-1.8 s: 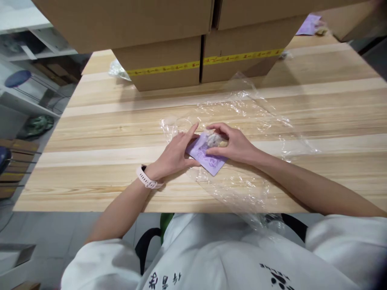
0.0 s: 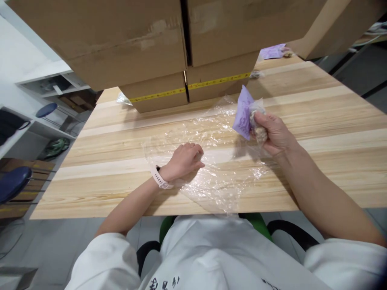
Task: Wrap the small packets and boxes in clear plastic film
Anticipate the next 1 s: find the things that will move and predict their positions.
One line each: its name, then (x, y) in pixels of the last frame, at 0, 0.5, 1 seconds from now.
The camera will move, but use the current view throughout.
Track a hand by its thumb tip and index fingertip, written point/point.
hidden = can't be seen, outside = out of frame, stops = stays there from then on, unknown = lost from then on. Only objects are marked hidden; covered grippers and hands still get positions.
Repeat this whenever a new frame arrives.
purple packet with small clear pouch: (249, 117) (227, 138) (230, 133)
clear plastic film sheet: (210, 155) (199, 118) (222, 121)
left hand: (203, 166)/(202, 161) (212, 102)/(204, 109) (227, 118)/(225, 117)
right hand: (250, 112)/(249, 119) (224, 137)/(227, 136) (233, 124)/(237, 122)

